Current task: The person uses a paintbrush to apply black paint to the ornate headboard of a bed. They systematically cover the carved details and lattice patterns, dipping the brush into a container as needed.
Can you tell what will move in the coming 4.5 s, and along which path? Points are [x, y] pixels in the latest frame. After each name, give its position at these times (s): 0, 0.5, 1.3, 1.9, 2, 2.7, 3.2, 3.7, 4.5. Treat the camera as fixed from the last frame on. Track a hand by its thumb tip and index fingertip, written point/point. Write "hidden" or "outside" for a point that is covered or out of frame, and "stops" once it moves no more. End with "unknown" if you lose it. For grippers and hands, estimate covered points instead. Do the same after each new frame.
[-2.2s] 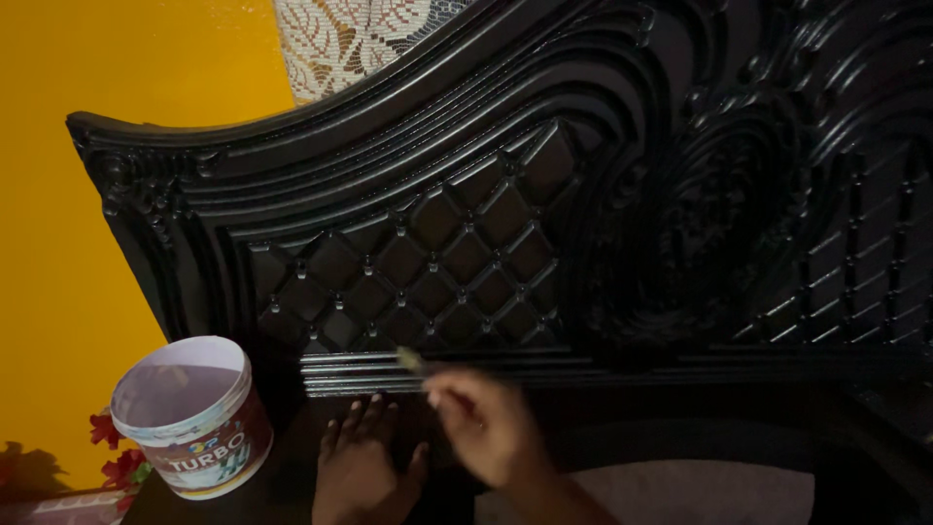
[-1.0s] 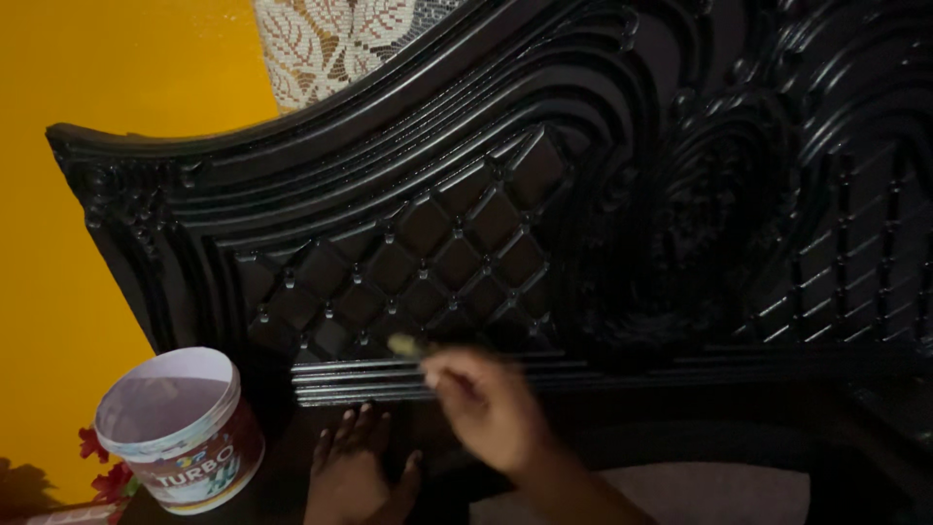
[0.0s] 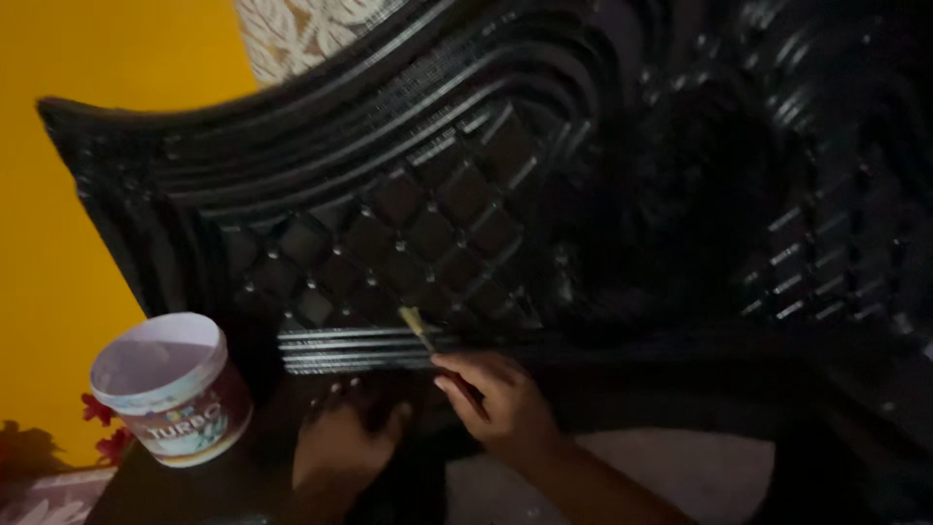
small paintbrush with pale bristles: [434, 353] [437, 353] [385, 293] [386, 339] [364, 326] [266, 212] [304, 269] [316, 298] [256, 191]
left hand: [405, 405]/[381, 377] [422, 364]/[432, 361] [384, 330]/[371, 282] [385, 364]/[389, 341] [363, 351]/[359, 340] [281, 256]/[276, 218] [308, 302]/[299, 286] [319, 323]/[312, 316] [266, 234]/[256, 207]
right hand: [442, 386]/[442, 358] [449, 407]/[437, 378] [451, 435]/[490, 408] [446, 426]/[502, 412] [447, 426]/[505, 416] [448, 426]/[507, 414] [449, 425]/[506, 412] [450, 426]/[511, 413] [450, 423]/[504, 409]

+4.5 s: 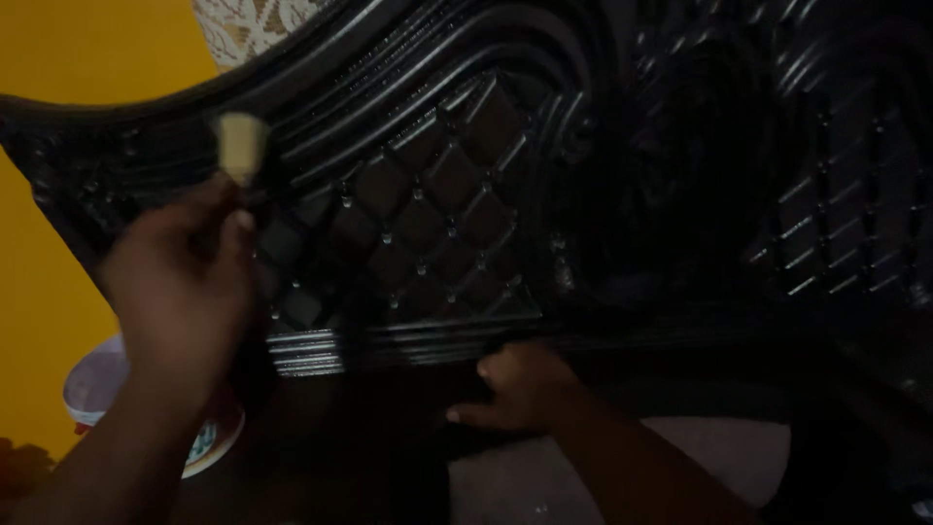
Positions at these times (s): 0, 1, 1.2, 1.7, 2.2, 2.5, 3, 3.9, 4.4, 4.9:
small paintbrush with pale bristles: [229, 184] [340, 283] [287, 210] [237, 215] [234, 231] [307, 365] [305, 289] [300, 308] [324, 359] [336, 347]
left hand: [244, 232]/[231, 203] [340, 314]/[333, 296] [290, 253]/[280, 225] [242, 271]/[227, 240] [237, 271]/[222, 244] [329, 361]/[308, 387] [305, 324]/[312, 301] [310, 326]/[313, 304] [344, 367]/[349, 345] [347, 352]/[346, 340]

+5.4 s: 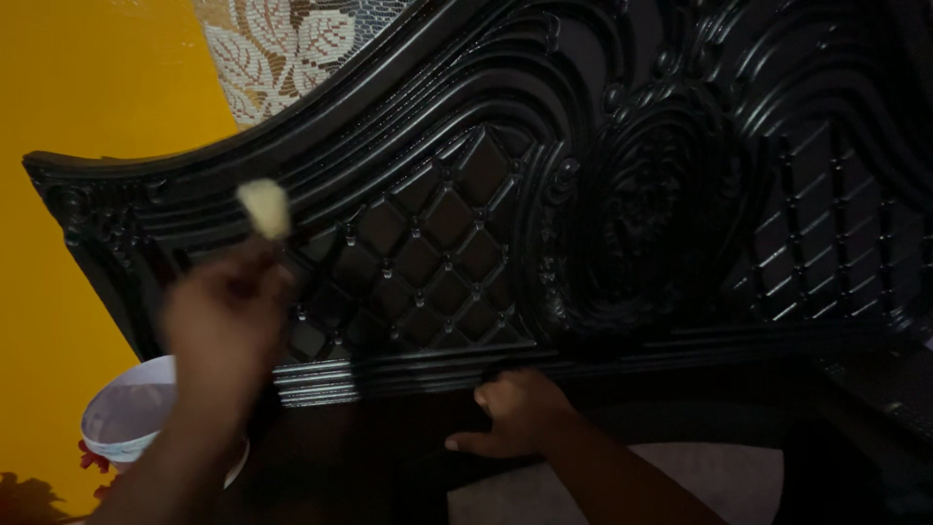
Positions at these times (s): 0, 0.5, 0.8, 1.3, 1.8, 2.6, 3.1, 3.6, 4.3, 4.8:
small paintbrush with pale bristles: [264, 245] [243, 218] [284, 262] [300, 308] [320, 333] [292, 305] [307, 328] [304, 306] [317, 355] [313, 285]
left hand: [281, 275]/[268, 259] [251, 260]/[241, 229] [289, 294]/[280, 274] [306, 319]/[309, 296] [316, 341]/[317, 332] [288, 340]/[287, 306] [300, 353]/[304, 318] [286, 346]/[301, 304] [306, 389]/[319, 345] [316, 313]/[320, 287]
right hand: [454, 451]/[509, 429] [454, 449]/[511, 427] [456, 449]/[512, 425] [455, 446]/[505, 422] [459, 450]/[510, 426] [413, 333]/[399, 277] [368, 218]/[361, 109] stops

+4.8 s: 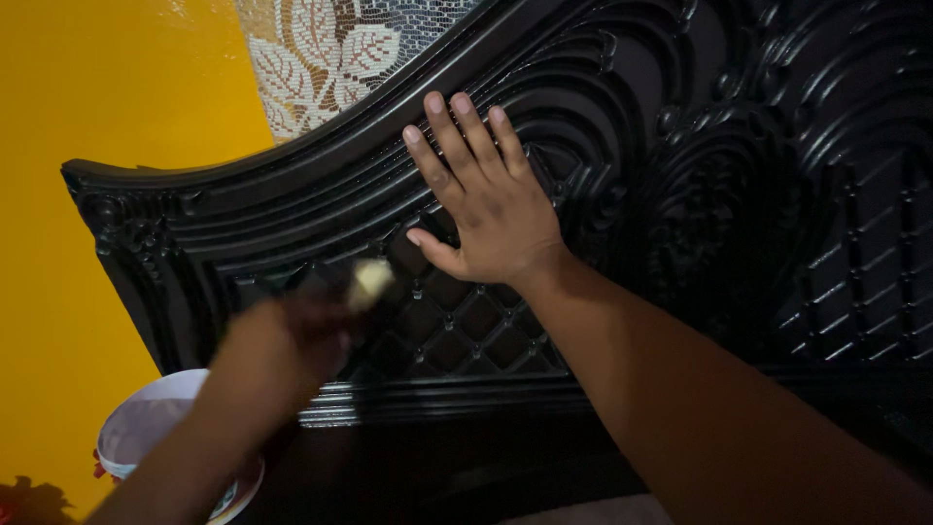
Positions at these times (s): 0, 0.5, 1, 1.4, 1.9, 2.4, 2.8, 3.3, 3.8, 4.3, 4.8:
small paintbrush with pale bristles: [350, 303] [330, 256] [242, 245] [239, 270] [294, 361] [320, 391] [309, 318] [274, 256] [294, 265] [277, 288] [287, 319]
left hand: [352, 333]/[356, 305] [322, 298]/[327, 268] [246, 286]/[238, 263] [237, 307]/[232, 287] [297, 369]/[298, 352] [319, 397]/[331, 378] [305, 357]/[312, 331] [274, 305]/[263, 277] [291, 319]/[287, 292] [271, 326]/[271, 302] [278, 355]/[277, 338]

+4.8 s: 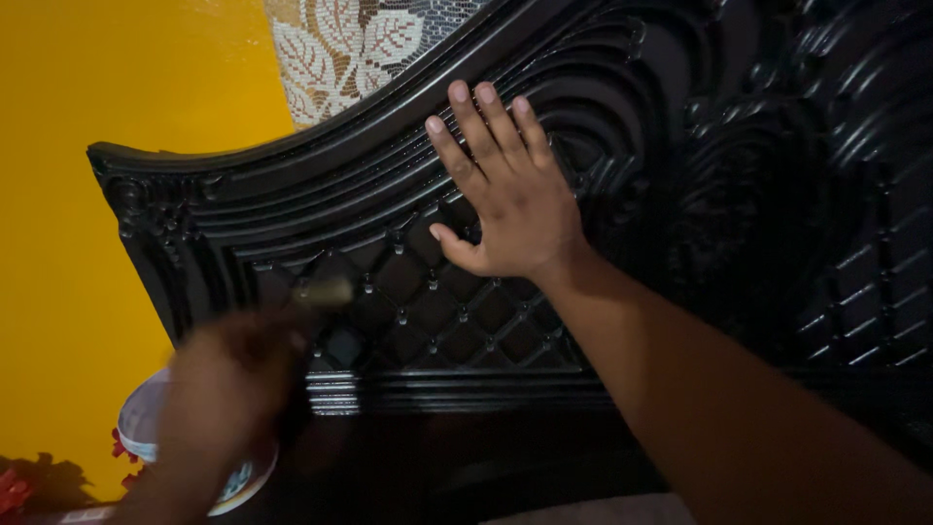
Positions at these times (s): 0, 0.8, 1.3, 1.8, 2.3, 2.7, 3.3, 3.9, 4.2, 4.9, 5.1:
small paintbrush with pale bristles: [297, 306] [274, 286] [240, 269] [293, 265] [354, 313] [368, 319] [580, 165] [657, 119] [476, 208] [468, 241] [681, 124]
left hand: [288, 342]/[287, 325] [269, 317]/[270, 298] [242, 310]/[230, 288] [299, 314]/[292, 294] [361, 343]/[357, 321] [379, 332]/[342, 293] [358, 222]/[338, 108] [289, 173]/[324, 126] [306, 179]/[337, 130] [310, 170]/[333, 121] [313, 172]/[334, 117]
right hand: [433, 224]/[433, 118] [431, 227]/[430, 121] [431, 227]/[429, 121] [432, 229]/[431, 122] [428, 257]/[396, 185] [399, 334]/[379, 311] [579, 174]/[589, 153] [640, 140]/[660, 99] [457, 236]/[460, 212] [466, 252]/[459, 231] [662, 118]/[674, 92]

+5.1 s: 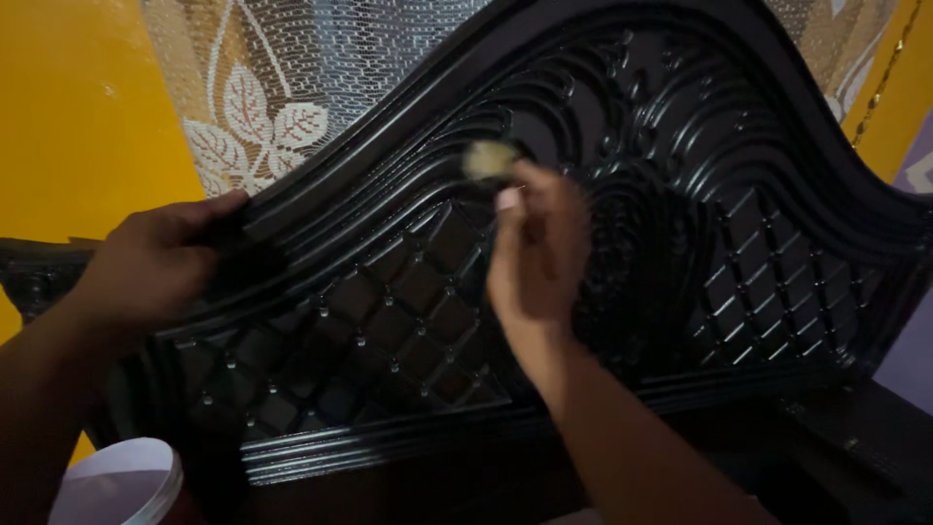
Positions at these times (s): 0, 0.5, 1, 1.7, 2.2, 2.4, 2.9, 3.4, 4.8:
small paintbrush with pale bristles: [516, 190] [442, 174] [403, 273] [528, 227] [467, 265] [570, 227] [553, 239] [482, 216] [490, 250]
left hand: [220, 255]/[239, 204] [218, 257]/[245, 206] [241, 260]/[243, 204] [272, 305]/[248, 195] [274, 307]/[244, 192] [274, 306]/[244, 194] [276, 303]/[247, 190] [275, 299]/[241, 189] [280, 298]/[241, 184]
right hand: [500, 187]/[507, 166] [445, 177]/[448, 152] [400, 281]/[395, 265] [527, 232]/[529, 213] [465, 273]/[464, 255] [562, 242]/[569, 222] [549, 247]/[551, 226] [487, 234]/[491, 208] [483, 272]/[493, 241]

